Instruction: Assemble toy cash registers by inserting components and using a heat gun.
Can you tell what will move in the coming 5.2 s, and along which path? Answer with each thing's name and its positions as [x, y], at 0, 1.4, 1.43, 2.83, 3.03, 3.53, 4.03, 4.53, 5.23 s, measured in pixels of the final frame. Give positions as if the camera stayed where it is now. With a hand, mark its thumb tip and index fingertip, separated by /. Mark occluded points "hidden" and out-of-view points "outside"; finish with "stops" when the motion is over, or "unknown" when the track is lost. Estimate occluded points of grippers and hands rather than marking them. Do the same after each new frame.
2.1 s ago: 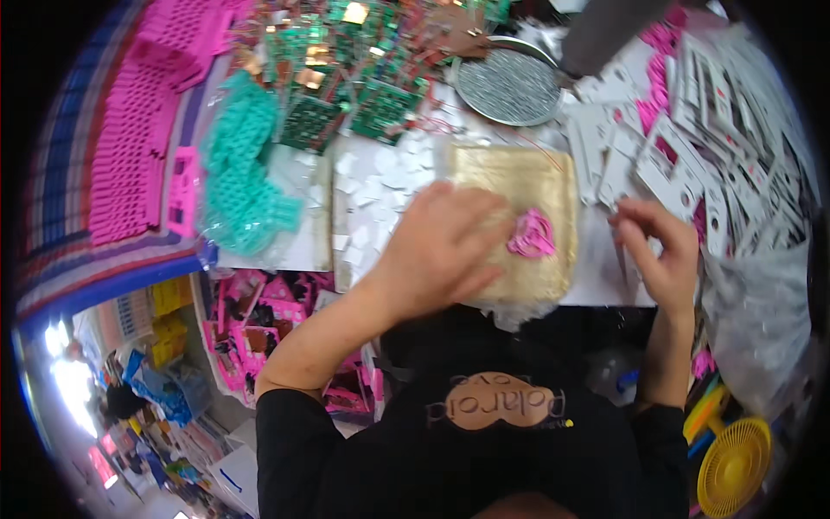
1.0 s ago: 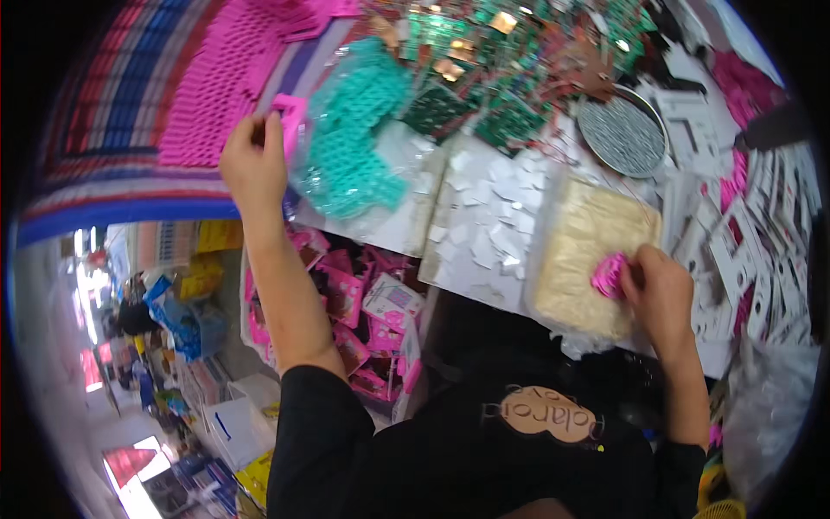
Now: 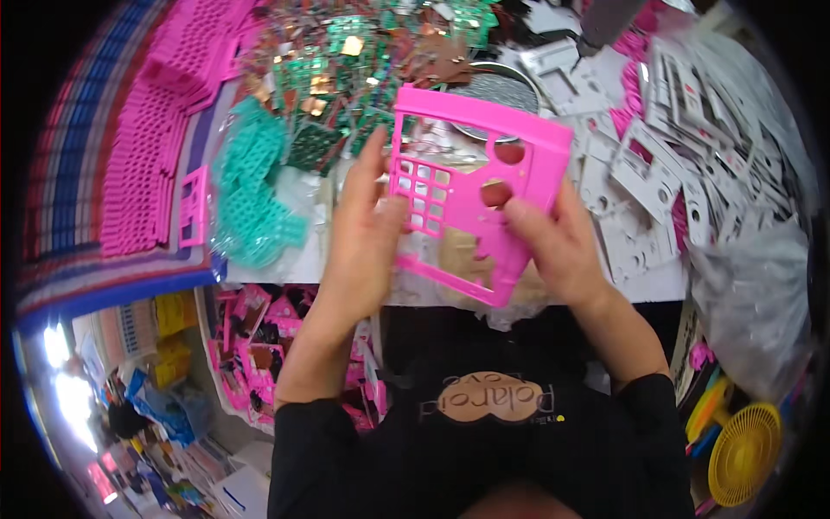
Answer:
pink plastic register casing: [469, 195] [452, 206] [453, 207] [500, 193] [500, 189] [494, 205] [490, 208] [473, 191] [450, 189]
white printed faceplate: hidden [627, 70] [653, 54] [458, 246] [462, 249] [456, 258] [454, 262] [437, 240] [435, 244]
left hand: [413, 206]/[377, 137] [390, 217]/[400, 193] [391, 216]/[402, 193] [425, 275]/[376, 190] [425, 277]/[373, 193] [422, 271]/[384, 202] [420, 273]/[374, 209] [390, 254]/[357, 199] [354, 229]/[355, 201]
right hand: [509, 214]/[491, 166] [671, 77]/[663, 59] [692, 77]/[687, 61] [500, 248]/[499, 187] [509, 239]/[501, 188] [495, 258]/[496, 210] [490, 268]/[483, 202] [487, 258]/[473, 201] [489, 264]/[485, 259]

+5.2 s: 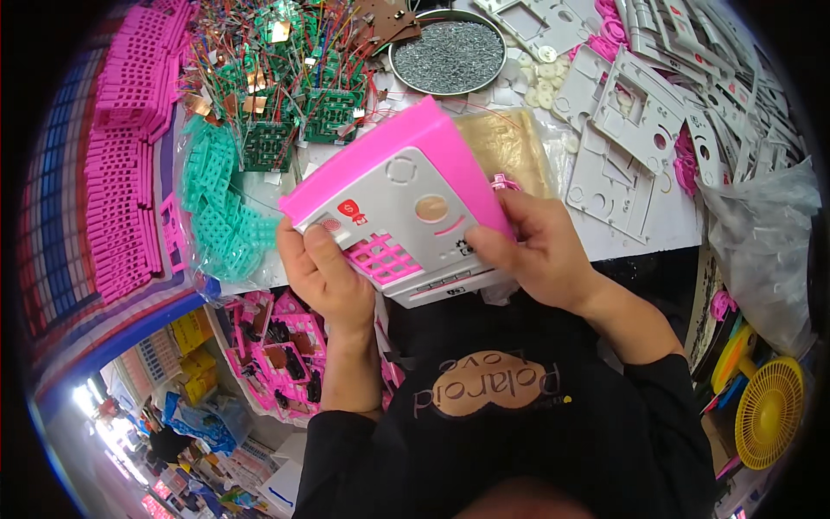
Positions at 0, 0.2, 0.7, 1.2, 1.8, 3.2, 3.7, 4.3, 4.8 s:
pink plastic register casing: [405, 162] [404, 173] [439, 166] [448, 173] [482, 197] [483, 178] [476, 190] stops
white printed faceplate: [402, 227] [406, 241] [433, 187] [442, 192] [455, 226] [475, 180] [484, 236] hidden hidden
left hand: [311, 230]/[309, 199] [301, 233]/[311, 196] [310, 179]/[361, 193] [318, 160]/[374, 165] [399, 240]/[400, 208] [480, 266]/[444, 213] [439, 197]/[420, 164] [471, 249]/[491, 200] [477, 251]/[493, 208]
right hand: [466, 239]/[465, 231] [460, 241]/[459, 224] [498, 181]/[477, 156] [514, 189]/[488, 163] [552, 178]/[523, 146] [556, 214]/[524, 154] [562, 213]/[520, 154] [552, 108]/[548, 91] [551, 71]/[542, 60]

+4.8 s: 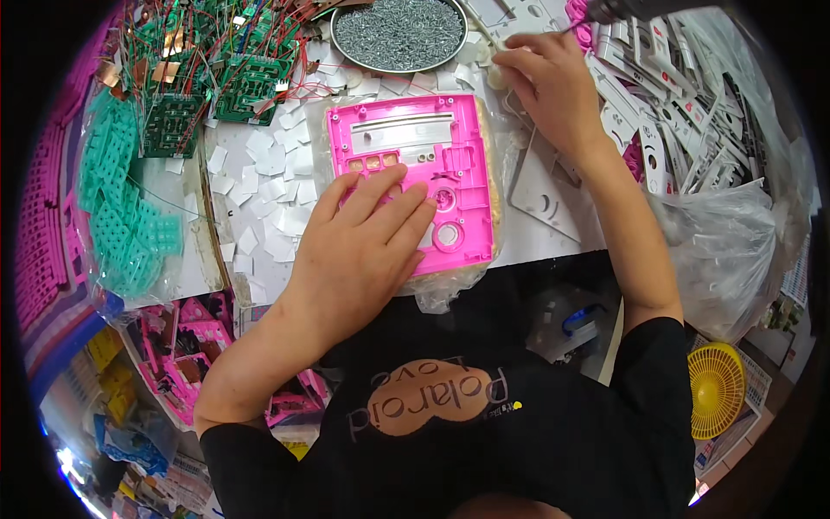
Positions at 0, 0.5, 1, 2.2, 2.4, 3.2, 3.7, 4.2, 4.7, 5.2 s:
gray electric screwdriver: [629, 8] hidden hidden hidden hidden [670, 215] [625, 226] [667, 67] [662, 34] hidden
teal rubber keypad: hidden hidden hidden hidden hidden hidden hidden [167, 234] [148, 240] [379, 294]
left hand: [407, 253]/[430, 205] [401, 246]/[418, 206] [403, 245]/[417, 207] [400, 29]/[377, 33] [405, 27]/[386, 24] [451, 237]/[442, 201] [446, 236]/[438, 198] [138, 217]/[134, 201] [139, 235]/[132, 218] [346, 267]/[362, 220]
right hand: [510, 62]/[502, 50] [455, 206]/[456, 195] [453, 186]/[454, 175] unknown

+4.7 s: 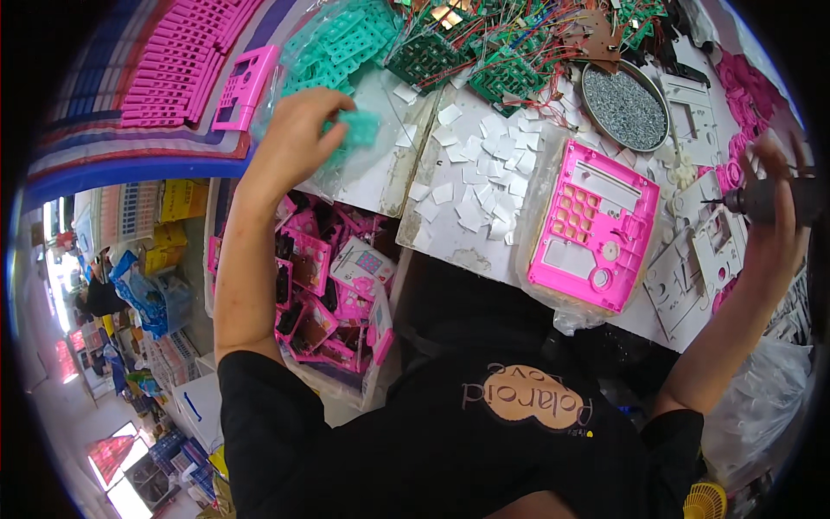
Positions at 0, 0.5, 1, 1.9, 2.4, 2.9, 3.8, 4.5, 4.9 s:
teal rubber keypad: [350, 131] [560, 288] [569, 221] [575, 211] [587, 218] stops
brown and green wired circuit board: hidden [449, 60] [449, 60] [447, 50] [425, 24] [570, 86] [511, 150] [470, 177] [466, 231]
left hand: [339, 122]/[342, 104] [546, 255]/[562, 231] [505, 211]/[512, 191] [437, 72]/[415, 54] [396, 40]/[369, 20] [500, 156]/[457, 72] [501, 179]/[513, 150] [476, 208]/[491, 152] [463, 252]/[475, 224]
right hand: [782, 186]/[784, 155] [578, 313]/[585, 288] [570, 214]/[573, 193] [554, 314]/[562, 226] [585, 244]/[590, 172] [582, 101]/[549, 116] [589, 129]/[570, 149] [554, 167]/[554, 200] [624, 428]/[617, 361]

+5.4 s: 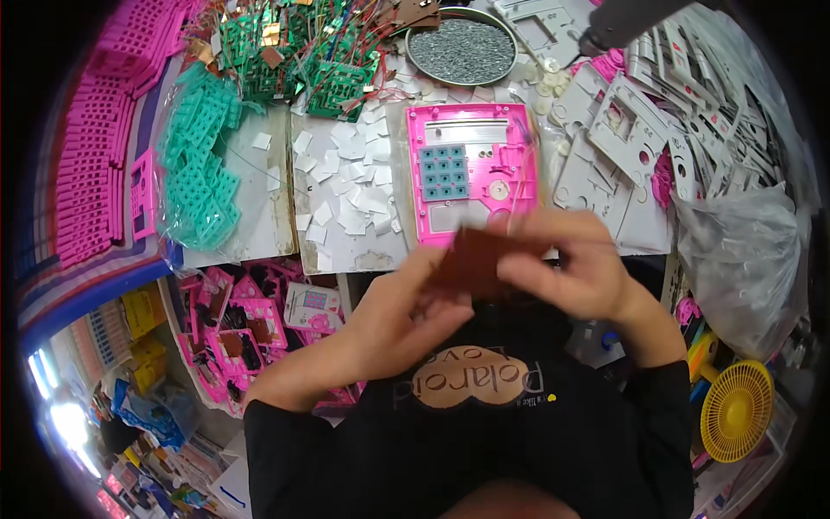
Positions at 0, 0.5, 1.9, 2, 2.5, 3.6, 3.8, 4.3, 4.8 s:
gray electric screwdriver: [629, 21] [629, 21] [629, 21] [629, 21] [629, 21] [681, 146] [705, 107] [672, 104] [630, 87]
brown and green wired circuit board: [482, 263] [456, 177] [445, 179] [444, 178] [452, 175] stops
left hand: [462, 314]/[465, 253] [451, 313]/[440, 228] [461, 61]/[454, 52] [467, 52]/[466, 43] [487, 26]/[475, 23] [478, 194]/[478, 176] [446, 56]/[442, 46] [455, 25]/[436, 24] [444, 162]/[443, 149]
right hand: [507, 269]/[484, 229] [465, 171]/[458, 129] [464, 250]/[459, 175] [462, 251]/[456, 178] unknown

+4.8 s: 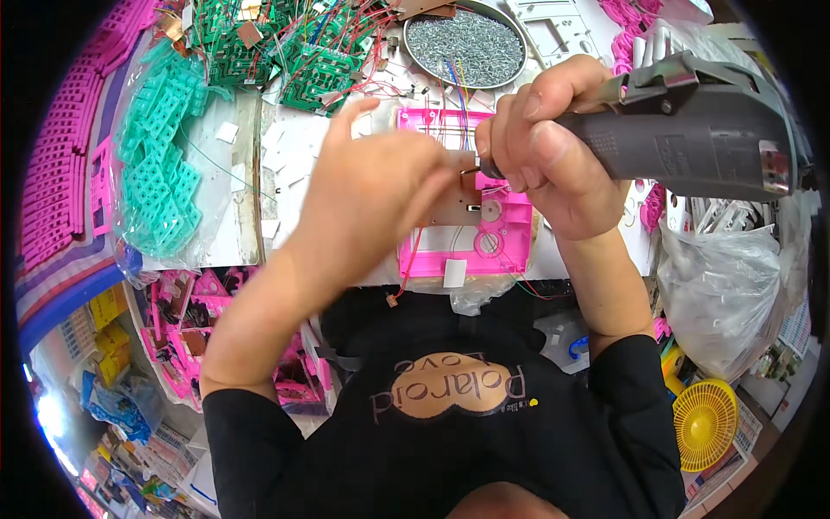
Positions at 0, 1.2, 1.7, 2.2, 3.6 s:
gray electric screwdriver: [668, 136] [693, 222] [629, 98] [642, 106] hidden
left hand: [436, 174]/[438, 161] [445, 232]/[433, 224] [380, 230]/[354, 251] [402, 203]/[398, 198] [418, 226]/[429, 221]
right hand: [549, 145]/[546, 114] [597, 293]/[558, 182] [446, 128]/[443, 100] [417, 157]/[423, 116] [452, 232]/[454, 208]

